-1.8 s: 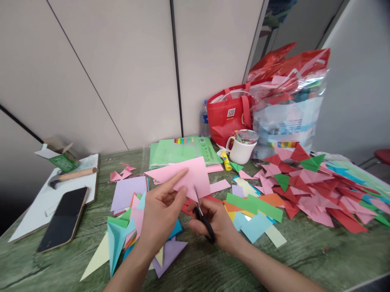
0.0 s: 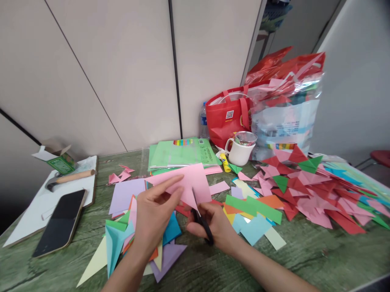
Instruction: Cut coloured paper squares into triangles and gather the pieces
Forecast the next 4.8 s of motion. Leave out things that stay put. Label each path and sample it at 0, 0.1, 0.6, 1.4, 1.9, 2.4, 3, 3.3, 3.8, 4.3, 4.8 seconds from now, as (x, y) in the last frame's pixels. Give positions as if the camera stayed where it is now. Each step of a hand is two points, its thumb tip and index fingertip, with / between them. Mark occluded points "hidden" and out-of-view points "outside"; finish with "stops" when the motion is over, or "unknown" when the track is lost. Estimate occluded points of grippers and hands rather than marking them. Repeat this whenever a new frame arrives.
black-handled scissors: (199, 217) (200, 216) (202, 216) (204, 218) (197, 220) (197, 220) (207, 221) (208, 221) (209, 215) stops
folded pink paper: (186, 182) (188, 185) (188, 185) (189, 186) (171, 179) (178, 185) (190, 193) (193, 194) (194, 194) stops
left hand: (184, 190)/(183, 177) (187, 192)/(187, 179) (189, 194)/(188, 179) (189, 194)/(188, 179) (168, 182)/(167, 169) (176, 188)/(176, 174) (189, 197)/(191, 179) (192, 198)/(193, 180) (194, 199)/(193, 180) (191, 193)/(197, 182) (192, 194)/(199, 181)
right hand: (183, 233)/(189, 223) (184, 231)/(189, 222) (186, 225)/(190, 218) (187, 221)/(194, 221) (184, 232)/(188, 216) (186, 238)/(179, 201) (187, 233)/(189, 217) (185, 226)/(190, 214) (186, 221)/(190, 213) stops

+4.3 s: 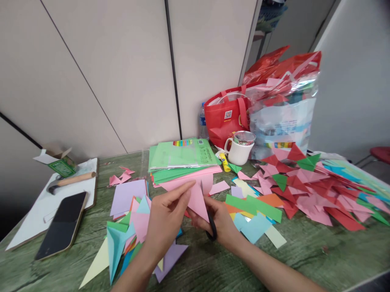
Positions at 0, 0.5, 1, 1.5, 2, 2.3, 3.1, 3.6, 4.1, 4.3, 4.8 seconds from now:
black-handled scissors: (209, 215) (209, 215) (212, 220) (208, 208) (235, 204) (233, 202) (196, 184) (211, 173) (206, 187) (213, 184) (193, 220)
folded pink paper: (195, 196) (195, 196) (197, 198) (180, 208) (175, 253) stops
folded red paper with pointed ends: hidden hidden hidden hidden (184, 200) (184, 200) (181, 196) (191, 171) (176, 199) (178, 194) (173, 173)
left hand: (191, 193)/(196, 182) (192, 194)/(198, 181) (196, 196)/(202, 184) (177, 210)/(183, 200) (83, 211)/(60, 210) (82, 206)/(64, 210) (16, 253)/(23, 267) (40, 246)/(48, 271) (166, 202)/(170, 198) (176, 192)/(174, 202) (166, 176)/(165, 189)
right hand: (188, 221)/(192, 211) (189, 222)/(192, 212) (189, 218)/(196, 213) (192, 209)/(198, 207) (224, 207)/(224, 196) (224, 203)/(222, 193) (191, 185)/(192, 181) (200, 172)/(205, 166) (194, 199)/(194, 186) (202, 189)/(203, 175) (183, 240)/(181, 223)

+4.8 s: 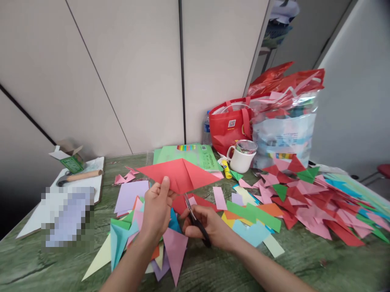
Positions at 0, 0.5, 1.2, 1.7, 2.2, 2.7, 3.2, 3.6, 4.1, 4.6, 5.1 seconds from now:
folded red paper with pointed ends: (179, 175) (178, 177) (177, 175) (183, 179) (184, 179) (187, 183) (189, 184) (189, 184) (188, 185) (189, 190) (190, 190)
left hand: (173, 177)/(170, 189) (183, 185)/(170, 198) (180, 184)/(167, 199) (186, 188)/(177, 199) (186, 188)/(181, 197) (191, 190)/(190, 195) (193, 193)/(192, 199) (193, 192)/(189, 207) (186, 188)/(184, 196) (185, 189)/(186, 186) (188, 190)/(189, 194)
right hand: (185, 238)/(183, 223) (183, 231)/(186, 221) (175, 233)/(181, 221) (181, 234)/(184, 221) (181, 234)/(186, 224) (181, 234)/(189, 222) (182, 232)/(189, 221) (184, 227)/(188, 221) (181, 230)/(188, 224) (182, 235)/(190, 226) (183, 234)/(192, 225)

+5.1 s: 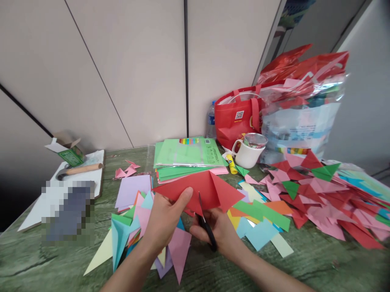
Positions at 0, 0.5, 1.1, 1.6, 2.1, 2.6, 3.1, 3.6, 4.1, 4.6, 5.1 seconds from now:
folded red paper with pointed ends: (195, 188) (193, 191) (194, 194) (194, 196) (192, 198) (173, 191) (190, 196) (196, 199) (197, 201) stops
left hand: (193, 188)/(193, 192) (193, 189)/(192, 194) (194, 190)/(195, 190) (194, 192)/(194, 194) (194, 192)/(194, 192) (180, 183)/(176, 192) (190, 187)/(190, 188) (194, 192)/(193, 189) (195, 195)/(195, 200) (194, 196)/(196, 194) (196, 196)/(198, 197)
right hand: (187, 234)/(197, 224) (185, 229)/(195, 222) (187, 229)/(197, 222) (186, 228)/(196, 224) (186, 227)/(198, 226) (190, 243)/(184, 209) (191, 235)/(186, 214) (187, 238)/(192, 218) (187, 234)/(195, 218) (187, 234)/(197, 220) (187, 230)/(198, 221)

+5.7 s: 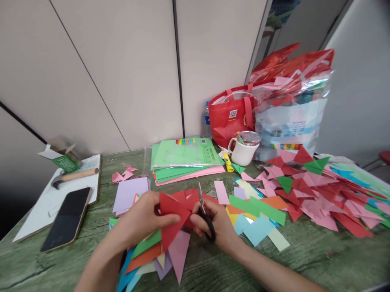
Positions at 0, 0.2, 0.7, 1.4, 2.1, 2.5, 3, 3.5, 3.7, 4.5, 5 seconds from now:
black-handled scissors: (204, 212) (210, 206) (206, 208) (198, 222) (198, 221) (199, 221) (199, 219) (198, 216) stops
folded red paper with pointed ends: (173, 215) (147, 224) (133, 224) stops
folded red paper: (185, 197) (185, 197) (180, 200) (167, 172) (181, 179) (182, 179) (181, 178) (181, 177) (181, 176) (186, 180) (186, 179)
left hand: (177, 217)/(179, 222) (149, 217)/(150, 206) (178, 210)/(184, 213) (174, 181)/(173, 173) (191, 194)/(188, 180) (191, 194)/(188, 179) (191, 194)/(188, 179) (190, 195)/(188, 179) (192, 195)/(189, 178) (190, 192)/(194, 181) (189, 192)/(192, 182)
right hand: (190, 215)/(196, 215) (196, 205)/(202, 198) (193, 205)/(200, 194) (183, 235)/(185, 215) (184, 237)/(185, 218) (184, 233)/(187, 218) (184, 230)/(189, 219) (184, 227)/(188, 220) (184, 226)/(187, 219) (185, 224)/(189, 214) (185, 224)/(192, 219)

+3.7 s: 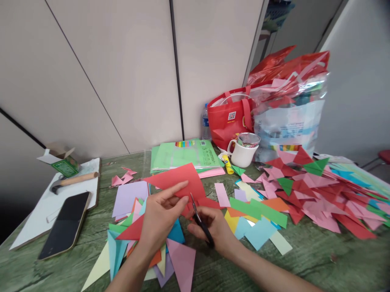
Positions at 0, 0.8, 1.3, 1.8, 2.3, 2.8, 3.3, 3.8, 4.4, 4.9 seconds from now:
black-handled scissors: (199, 219) (201, 220) (201, 219) (201, 220) (202, 219) (202, 218) (197, 235) (202, 223) (209, 226) (210, 226)
folded red paper: (181, 180) (186, 184) (186, 183) (188, 189) (188, 189) (187, 189) (174, 189) (186, 193) (193, 196) (195, 197)
left hand: (192, 199)/(189, 182) (190, 196)/(194, 185) (189, 196)/(193, 186) (186, 196)/(187, 186) (187, 196)/(190, 187) (186, 195)/(188, 186) (174, 193)/(174, 181) (186, 201)/(186, 186) (194, 203)/(196, 188) (195, 204)/(197, 189)
right hand: (185, 230)/(187, 223) (185, 229)/(189, 218) (186, 229)/(193, 223) (186, 229)/(192, 219) (187, 228)/(194, 220) (186, 227)/(194, 220) (187, 256)/(179, 216) (188, 236)/(186, 212) (189, 230)/(192, 215) (189, 227)/(195, 219)

